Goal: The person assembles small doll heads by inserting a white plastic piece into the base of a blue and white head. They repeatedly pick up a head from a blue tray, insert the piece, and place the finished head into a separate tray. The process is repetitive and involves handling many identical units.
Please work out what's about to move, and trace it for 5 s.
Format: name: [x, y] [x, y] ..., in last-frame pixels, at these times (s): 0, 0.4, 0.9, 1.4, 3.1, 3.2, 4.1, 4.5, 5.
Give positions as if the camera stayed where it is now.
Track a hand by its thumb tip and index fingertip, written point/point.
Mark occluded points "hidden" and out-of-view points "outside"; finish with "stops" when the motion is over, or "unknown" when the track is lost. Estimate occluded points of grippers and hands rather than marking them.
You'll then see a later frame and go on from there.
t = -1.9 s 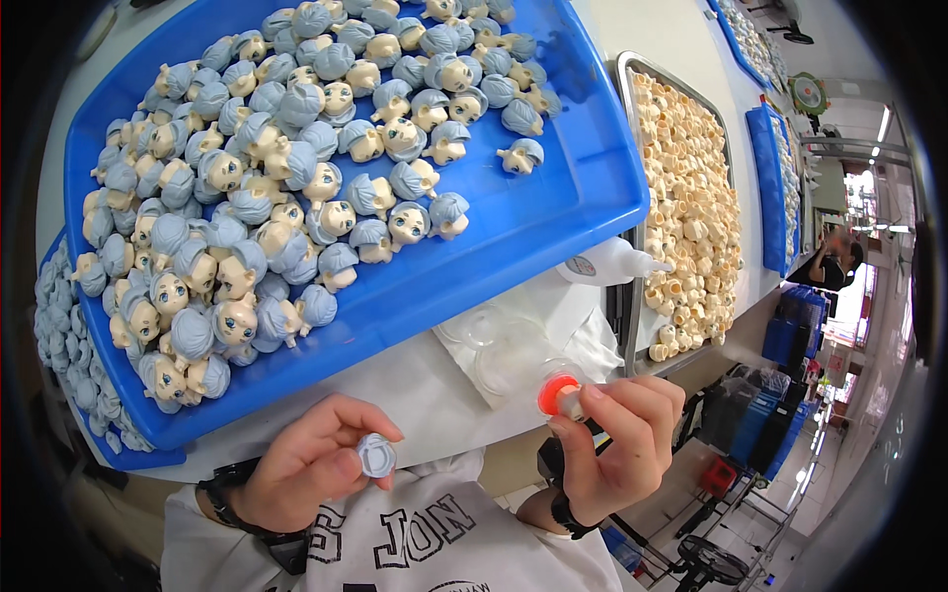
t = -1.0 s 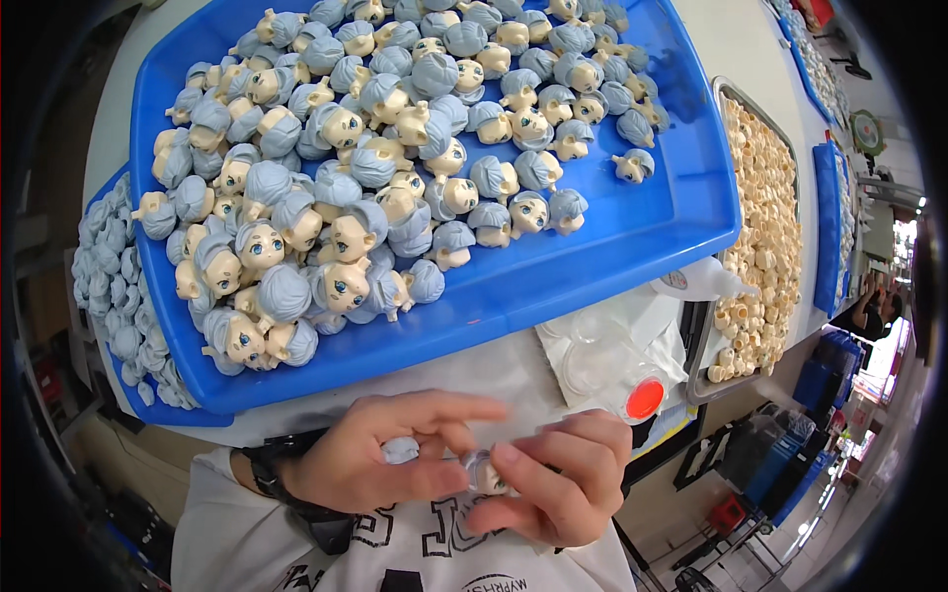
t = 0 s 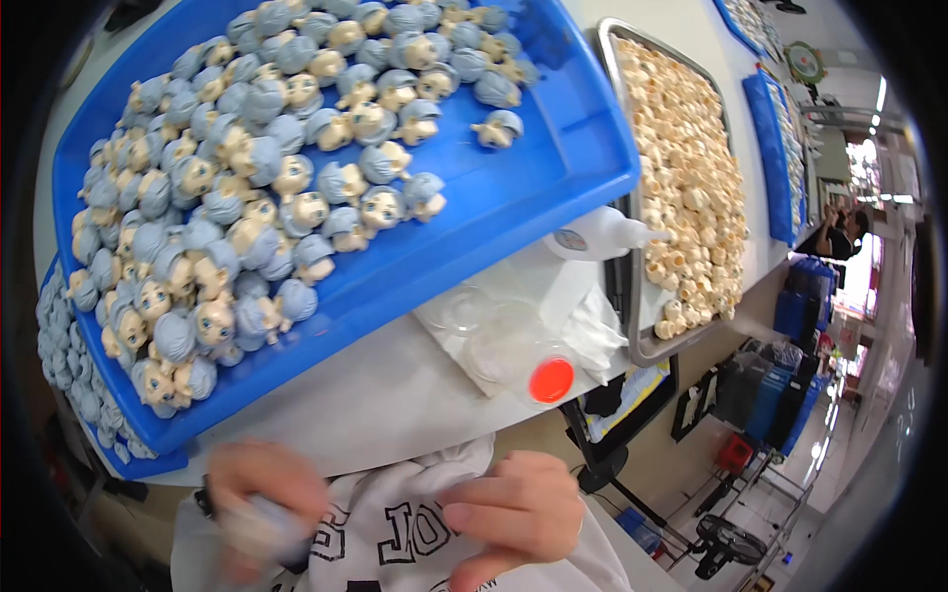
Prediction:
light blue doll hair cap: [267, 525] [282, 517] [300, 508] [361, 476] [393, 496] [391, 494] [401, 485] [389, 475] [387, 471]
cream doll face piece: hidden hidden [677, 315] [669, 412] [578, 384] [578, 382] [562, 376] [563, 381] [601, 398]
left hand: [278, 575]/[322, 496] [305, 495]/[297, 464] [256, 516]/[349, 521] [340, 490]/[392, 470] [385, 521]/[412, 480] [385, 519]/[410, 475] [385, 513]/[417, 463] [368, 501]/[391, 445] [367, 499]/[387, 446]
right hand: [438, 554]/[454, 510] [491, 432]/[511, 405] [679, 326]/[693, 306] [652, 444]/[677, 419] [569, 403]/[599, 369] [568, 402]/[595, 367] [560, 399]/[572, 363] [562, 405]/[579, 367] [583, 420]/[628, 390]

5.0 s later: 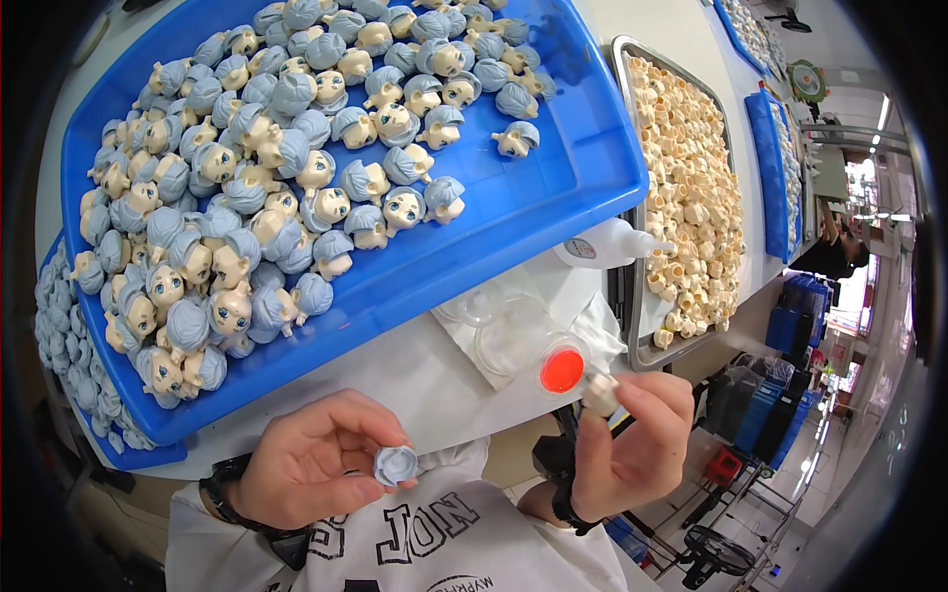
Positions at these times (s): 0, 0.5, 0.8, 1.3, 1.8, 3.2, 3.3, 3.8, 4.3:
light blue doll hair cap: [394, 465] [405, 470] [400, 478] [405, 474] [421, 484] [316, 273] stops
cream doll face piece: [600, 394] [450, 503] [417, 484] [420, 470] [434, 478] [326, 290] stops
left hand: [375, 493]/[395, 439] [383, 496]/[407, 438] [386, 502]/[405, 450] [384, 469]/[389, 374] [402, 485]/[425, 413] [61, 374]/[49, 316] [69, 384]/[53, 330] [77, 382]/[54, 348] [90, 393]/[79, 391]
right hand: [582, 415]/[626, 385] [449, 504]/[472, 484] [421, 487]/[426, 471] [390, 491]/[410, 440] [398, 501]/[418, 456] [361, 533]/[345, 526] [359, 533]/[342, 528] [348, 532]/[329, 526] [371, 507]/[349, 499]

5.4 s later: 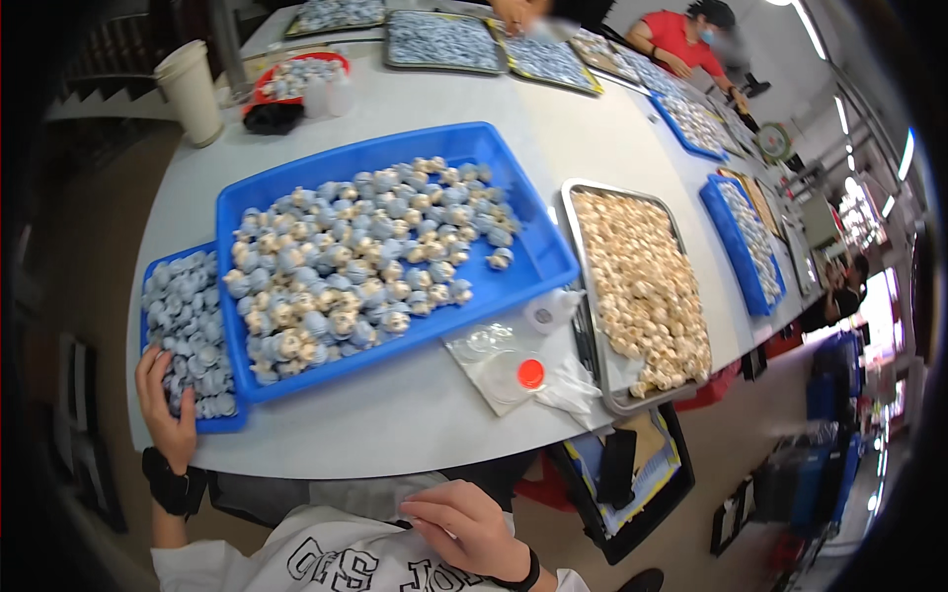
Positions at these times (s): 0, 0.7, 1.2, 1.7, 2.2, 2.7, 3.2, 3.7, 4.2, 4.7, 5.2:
white glue squeeze bottle: [551, 311] [551, 311] [580, 331] [589, 404] stops
right hand: [421, 519]/[409, 502] [563, 353]/[578, 306] [578, 351]/[585, 326] [581, 440]/[593, 397] [585, 436]/[590, 396] [584, 434]/[590, 392] [581, 434]/[588, 393] [579, 433]/[589, 391] [579, 435]/[588, 391] [575, 438]/[586, 394] [580, 422]/[592, 397]

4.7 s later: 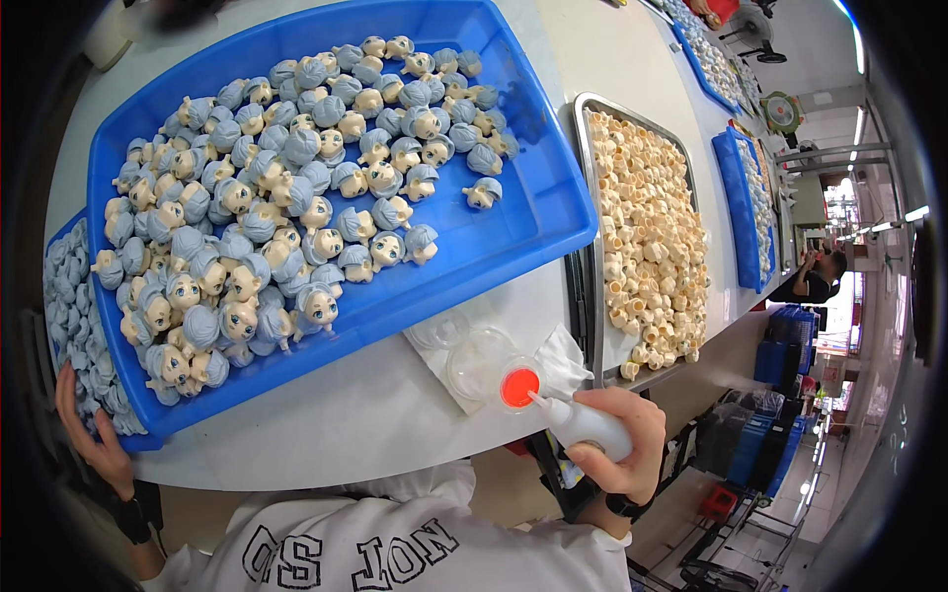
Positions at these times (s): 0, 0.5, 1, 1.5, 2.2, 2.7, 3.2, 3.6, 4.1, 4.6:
white glue squeeze bottle: [587, 428] [586, 411] [553, 293] stops
handful of light blue hair caps: hidden hidden hidden hidden [80, 400] [75, 406] [68, 452] [275, 527] [292, 507] [277, 489]
cream doll face piece: hidden hidden hidden hidden [646, 352] [648, 354] [666, 363] [693, 540] hidden hidden
right hand: [564, 449]/[584, 397] [569, 424]/[586, 390] [550, 309]/[569, 274] [647, 374]/[658, 360] [649, 356]/[657, 346] [647, 359]/[660, 341] [668, 367]/[676, 353] [697, 534]/[692, 512] outside outside

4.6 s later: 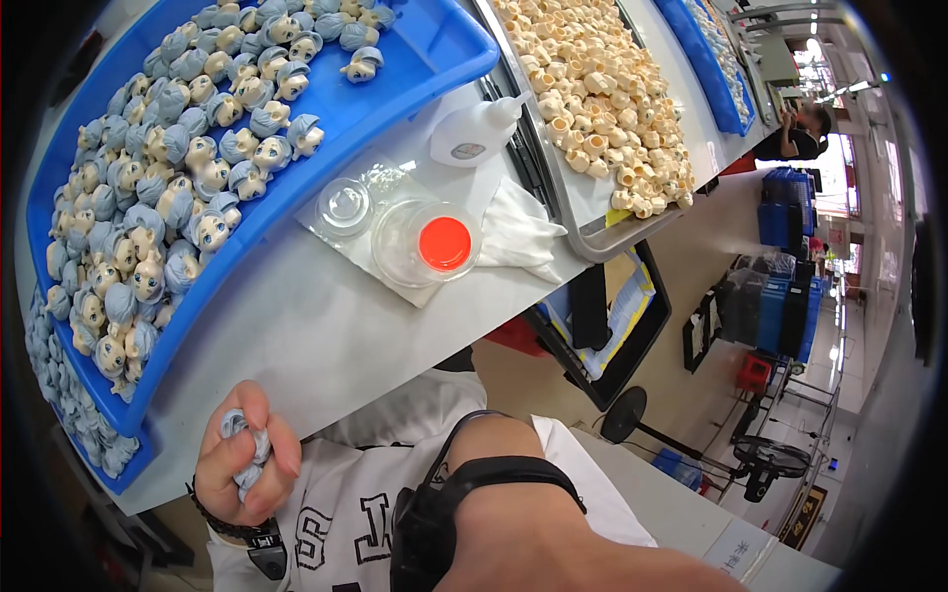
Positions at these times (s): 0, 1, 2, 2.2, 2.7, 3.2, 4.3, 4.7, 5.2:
handful of light blue hair caps: [246, 456] [272, 411] [244, 390] [235, 388] [234, 423] [250, 409] [252, 398] stops
light blue doll hair cap: hidden hidden hidden hidden hidden [267, 399] [273, 381] [270, 387] [276, 396]
cream doll face piece: hidden [314, 425] [284, 403] [335, 413] [540, 282] [504, 256] stops
left hand: [234, 430]/[249, 418] [280, 417]/[313, 385] [249, 389]/[293, 378] [221, 386]/[299, 363] [214, 421]/[293, 400] [251, 415]/[309, 385] [257, 397]/[304, 366] [272, 416]/[283, 358] [274, 416]/[282, 373]

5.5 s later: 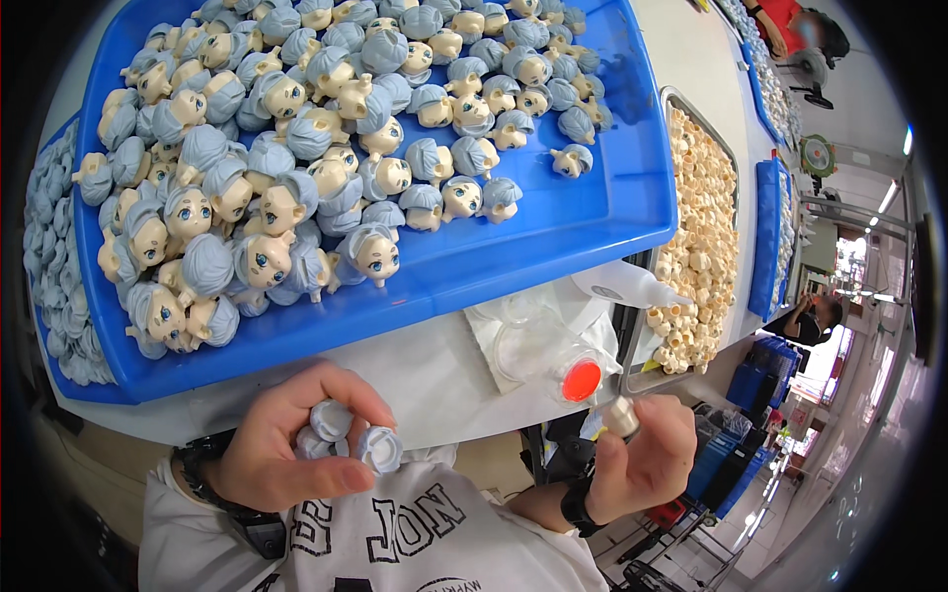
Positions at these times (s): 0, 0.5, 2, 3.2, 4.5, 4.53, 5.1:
handful of light blue hair caps: [324, 429] [328, 441] [298, 450] [341, 497] [361, 461] [358, 460] [354, 451]
light blue doll hair cap: [379, 450] [394, 466] [243, 311] stops
cream doll face piece: [619, 417] [434, 485] hidden hidden hidden hidden hidden
cream doll face piece: hidden hidden hidden [412, 523] [589, 392] [588, 392] [597, 401]
left hand: [371, 477]/[370, 417] [383, 493]/[399, 432] [251, 424]/[335, 411] [377, 544]/[409, 503] [376, 485]/[420, 445] [368, 479]/[414, 443] [361, 435]/[416, 398]
right hand: [586, 430]/[640, 406] [412, 500]/[449, 468] [674, 384]/[695, 370] [414, 533]/[428, 528] [565, 404]/[607, 380] [566, 404]/[606, 379] [572, 408]/[617, 396]

